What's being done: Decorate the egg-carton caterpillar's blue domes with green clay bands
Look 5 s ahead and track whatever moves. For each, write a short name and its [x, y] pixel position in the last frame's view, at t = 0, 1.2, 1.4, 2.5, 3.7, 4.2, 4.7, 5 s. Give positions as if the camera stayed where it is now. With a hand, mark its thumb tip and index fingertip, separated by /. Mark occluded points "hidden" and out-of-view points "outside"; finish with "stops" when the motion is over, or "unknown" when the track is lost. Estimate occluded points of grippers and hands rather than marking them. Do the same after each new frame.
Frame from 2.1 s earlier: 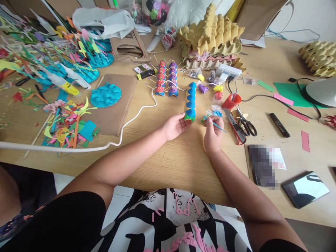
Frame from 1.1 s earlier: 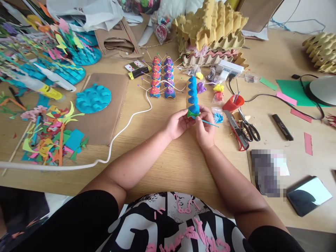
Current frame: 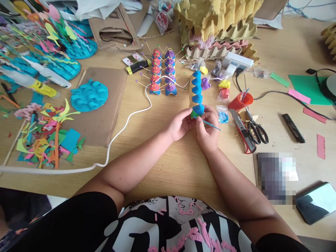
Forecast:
thin blue sculpting stick: [210, 125] [215, 120] [214, 121] stops

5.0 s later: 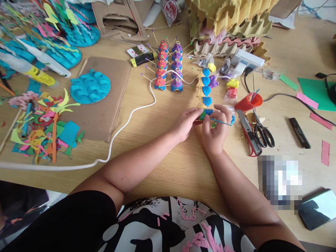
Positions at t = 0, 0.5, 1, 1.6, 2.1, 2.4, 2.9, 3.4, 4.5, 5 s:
thin blue sculpting stick: [219, 121] [221, 122] [221, 122] [223, 122] [228, 123] [228, 124] [223, 123] [226, 124] [224, 124] [221, 123]
right hand: [206, 116]/[207, 119] [208, 117]/[207, 119] [208, 116]/[208, 119] [209, 116]/[209, 119] [214, 116]/[211, 119] [212, 117]/[211, 119] [208, 117]/[209, 119] [209, 117]/[209, 118] [207, 118]/[208, 120] [205, 117]/[206, 120]

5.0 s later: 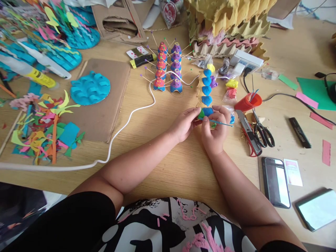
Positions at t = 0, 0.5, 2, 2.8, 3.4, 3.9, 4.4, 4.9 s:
thin blue sculpting stick: [220, 123] [235, 120] hidden hidden hidden hidden hidden hidden
right hand: [204, 118]/[205, 120] [230, 113]/[225, 116] [218, 105]/[209, 117] [218, 104]/[206, 116] [215, 104]/[205, 115] [212, 108]/[205, 116] [213, 107]/[206, 116] [213, 110]/[207, 117]

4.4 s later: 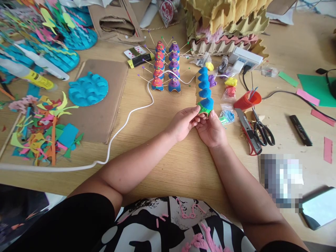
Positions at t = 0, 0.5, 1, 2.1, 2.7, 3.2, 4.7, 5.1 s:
egg-carton caterpillar strip with blue domes and green clay band: [204, 91] [204, 91] [202, 90] [203, 92] [213, 76] [213, 75] [209, 76] [213, 76]
right hand: [211, 106]/[205, 115] [211, 109]/[205, 116] [210, 106]/[203, 114] [213, 103]/[205, 115] [218, 103]/[207, 116] [216, 104]/[207, 114] [213, 105]/[203, 113] [217, 103]/[206, 114]

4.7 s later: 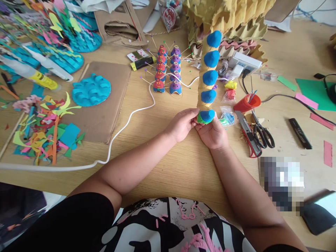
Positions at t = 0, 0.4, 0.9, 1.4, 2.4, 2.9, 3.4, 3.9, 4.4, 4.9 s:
egg-carton caterpillar strip with blue domes and green clay band: [209, 78] [213, 79] [216, 81] [213, 82] [213, 83] [210, 87] [208, 87] [209, 86] [208, 86] [205, 90]
left hand: [200, 103]/[198, 116] [203, 103]/[202, 118] [207, 109]/[202, 118] [209, 115]/[206, 116] [208, 109]/[202, 116] [200, 102]/[200, 114] [201, 104]/[200, 114] [196, 100]/[200, 113] [195, 100]/[198, 112] [196, 101]/[198, 112]
right hand: [213, 107]/[203, 115] [217, 105]/[206, 115] [216, 106]/[207, 114] [217, 105]/[209, 114] [214, 108]/[207, 115] [213, 112]/[207, 115] [212, 113]/[205, 115] [212, 112]/[206, 117] [210, 113]/[204, 117] [200, 117]/[202, 120]

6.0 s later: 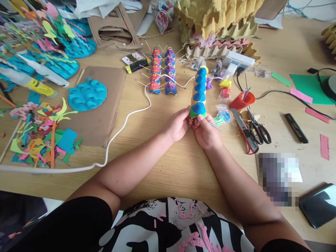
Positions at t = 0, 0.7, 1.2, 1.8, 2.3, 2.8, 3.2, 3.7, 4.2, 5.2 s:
left hand: [192, 102]/[192, 115] [189, 102]/[192, 114] [190, 103]/[191, 114] [191, 102]/[193, 115] [193, 103]/[194, 117] [191, 102]/[193, 112] [186, 100]/[192, 111] [186, 100]/[191, 110] [185, 99]/[190, 110] [191, 103]/[195, 111]
right hand: [199, 114]/[201, 121] [203, 113]/[200, 120] [204, 111]/[201, 119] [207, 110]/[201, 119] [209, 109]/[202, 117] [207, 110]/[200, 118] [196, 116]/[196, 122] stops

